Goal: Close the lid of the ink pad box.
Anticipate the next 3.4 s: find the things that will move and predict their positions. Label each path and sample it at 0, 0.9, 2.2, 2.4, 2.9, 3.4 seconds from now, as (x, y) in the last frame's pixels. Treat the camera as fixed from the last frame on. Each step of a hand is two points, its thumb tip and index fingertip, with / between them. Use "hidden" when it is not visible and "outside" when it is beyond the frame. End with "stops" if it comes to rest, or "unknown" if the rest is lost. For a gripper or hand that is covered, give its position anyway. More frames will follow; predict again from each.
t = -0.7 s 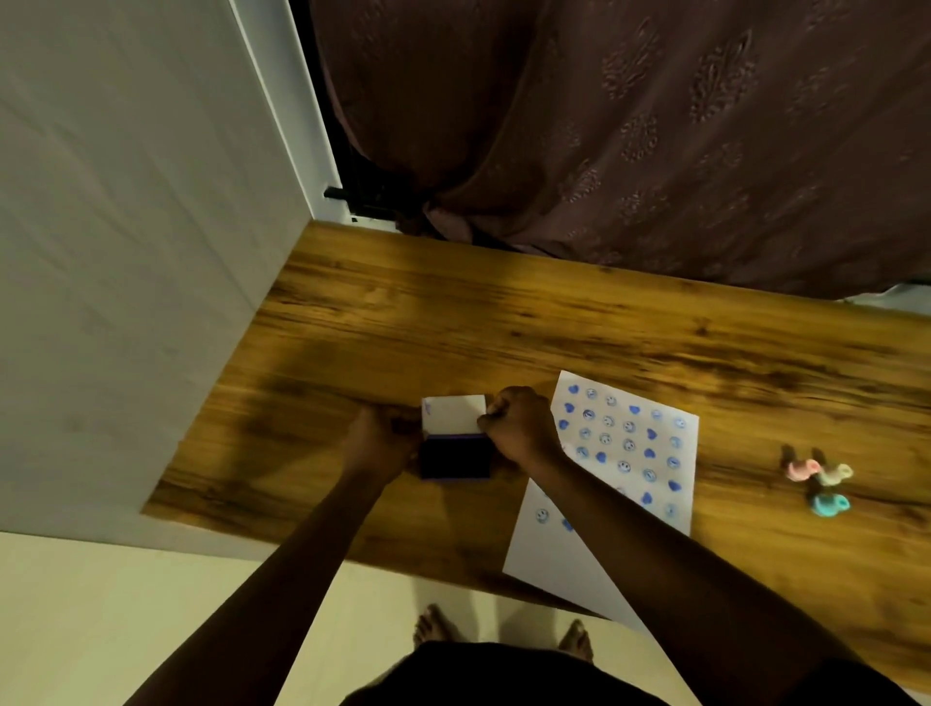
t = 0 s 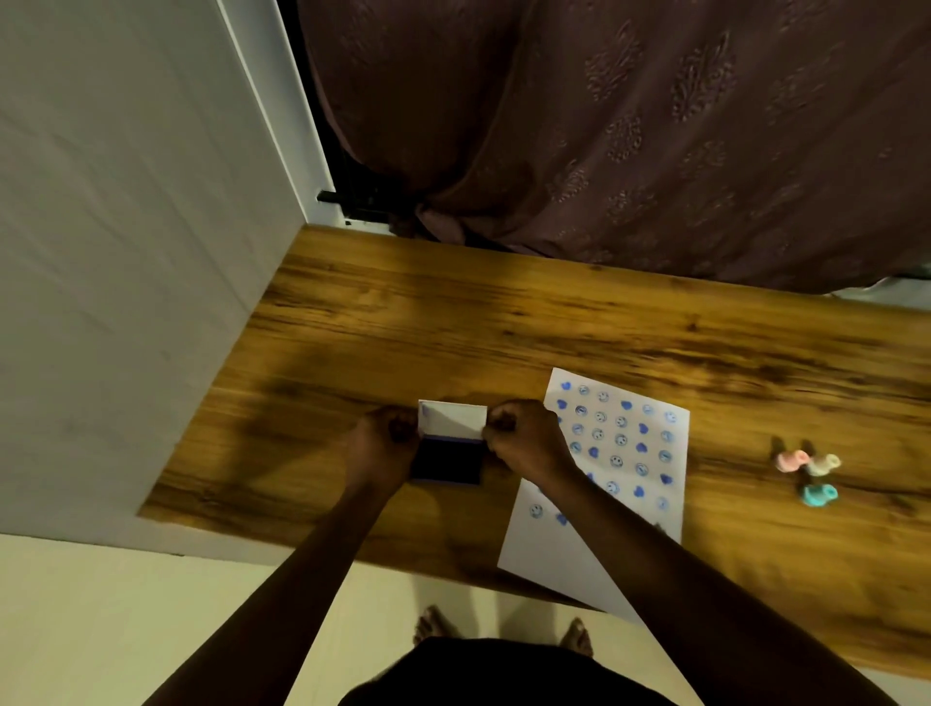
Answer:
ink pad box with white lid: (449, 445) (445, 466) (700, 414) (744, 412) (756, 410) (762, 410)
left hand: (412, 434)/(421, 426) (415, 455)/(416, 448) (663, 408)/(657, 391) (709, 406)/(706, 394) (730, 406)/(724, 394) (733, 389)/(735, 389)
right hand: (485, 426)/(484, 425) (473, 471)/(477, 459) (744, 426)/(755, 416) (787, 421)/(789, 416) (793, 418)/(790, 411) (792, 409)/(794, 401)

